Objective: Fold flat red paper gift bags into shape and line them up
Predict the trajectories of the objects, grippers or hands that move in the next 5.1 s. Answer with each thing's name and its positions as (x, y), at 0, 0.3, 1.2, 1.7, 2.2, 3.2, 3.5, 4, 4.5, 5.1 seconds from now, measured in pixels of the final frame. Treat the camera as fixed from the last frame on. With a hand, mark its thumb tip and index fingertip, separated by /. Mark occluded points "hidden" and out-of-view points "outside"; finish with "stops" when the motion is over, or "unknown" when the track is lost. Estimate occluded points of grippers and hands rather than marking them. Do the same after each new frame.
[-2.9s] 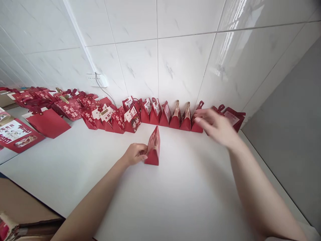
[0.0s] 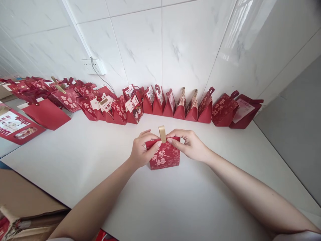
red floral gift bag with gold loop handle: (165, 153) (164, 153) (165, 137) (160, 131) (161, 129) (160, 126) (160, 126) (157, 130) stops
left hand: (160, 143)/(160, 144) (159, 144)/(160, 145) (153, 133)/(152, 131) (151, 132)/(155, 133) (151, 133)/(154, 135) (151, 133)/(156, 133) (151, 134)/(156, 133) (150, 132)/(154, 128) stops
right hand: (169, 140)/(165, 143) (169, 142)/(166, 143) (172, 134)/(176, 122) (166, 146)/(164, 134) (166, 145)/(165, 134) (167, 143)/(166, 130) (167, 143)/(166, 129) (166, 147)/(165, 131) stops

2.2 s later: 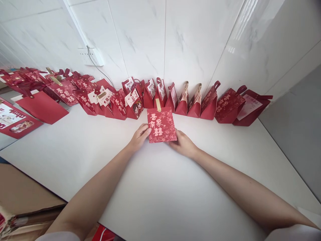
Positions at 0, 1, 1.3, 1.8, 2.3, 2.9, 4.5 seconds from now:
left hand: (151, 129)/(155, 131) (151, 129)/(156, 129) (151, 130)/(156, 129) (150, 128)/(154, 124) (151, 129)/(155, 125) (151, 129)/(155, 125) (154, 131)/(157, 121)

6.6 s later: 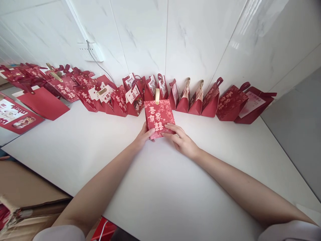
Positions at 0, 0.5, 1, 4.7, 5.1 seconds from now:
red floral gift bag with gold loop handle: (160, 118) (160, 119) (160, 120) (170, 130) (170, 135)
left hand: (153, 128)/(155, 121) (153, 125)/(155, 118) (150, 123)/(157, 118) (164, 140)/(163, 126) (164, 146)/(164, 131)
right hand: (173, 138)/(162, 135) (168, 138)/(171, 118) (170, 133)/(173, 123) (273, 131)/(238, 136) (184, 122)/(178, 122)

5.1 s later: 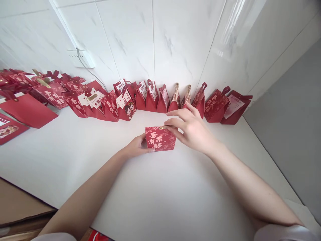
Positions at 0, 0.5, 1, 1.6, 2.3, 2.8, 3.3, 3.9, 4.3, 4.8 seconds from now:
red floral gift bag with gold loop handle: (160, 139) (159, 137) (159, 137) (159, 137) (160, 141) (160, 142) (160, 142) (159, 132) (148, 132) (148, 132)
left hand: (155, 150)/(155, 135) (154, 149)/(154, 136) (154, 149)/(155, 137) (154, 149)/(155, 137) (155, 152)/(158, 139) (155, 152)/(158, 139) (154, 152)/(157, 139) (149, 137)/(152, 131) (140, 128)/(140, 123) (142, 137)/(149, 125)
right hand: (171, 126)/(165, 126) (178, 124)/(170, 121) (177, 123)/(173, 124) (171, 128)/(169, 127) (169, 133)/(162, 132) (166, 133)/(163, 132) (172, 134)/(166, 132) unknown

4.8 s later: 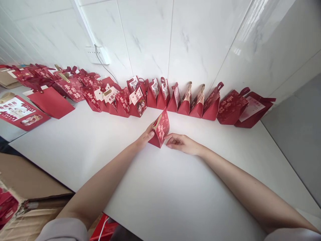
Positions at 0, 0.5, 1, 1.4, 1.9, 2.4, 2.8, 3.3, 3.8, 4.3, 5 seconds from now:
red floral gift bag with gold loop handle: (160, 129) (163, 129) (168, 140) (170, 140) (170, 141) (168, 145) (169, 146) (168, 149) (168, 148) (168, 149) (164, 143)
left hand: (154, 132)/(161, 122) (156, 127)/(155, 120) (159, 132)/(161, 120) (156, 128)/(161, 124) (157, 127)/(162, 126) (167, 138)/(165, 132) (167, 137)/(167, 137) (166, 140)/(168, 141) (166, 140)/(166, 140) (165, 139)/(166, 141) (152, 126)/(153, 129)
right hand: (169, 147)/(164, 140) (174, 133)/(174, 133) (175, 135)/(173, 127) (174, 133)/(174, 129) (177, 130)/(175, 131) (174, 135)/(172, 131) (174, 136)/(173, 135) (172, 140)/(172, 141) (174, 138)/(171, 138) (173, 137)/(170, 139) (172, 136)/(172, 134)

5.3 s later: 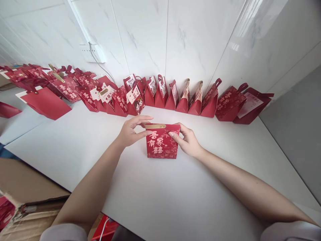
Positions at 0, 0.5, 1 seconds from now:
red floral gift bag with gold loop handle: (162, 141) (163, 141) (151, 132)
left hand: (152, 132)/(152, 120) (149, 130)/(152, 121) (146, 122)/(151, 113)
right hand: (170, 133)/(170, 133) (171, 133)/(170, 133) (165, 149)/(159, 135)

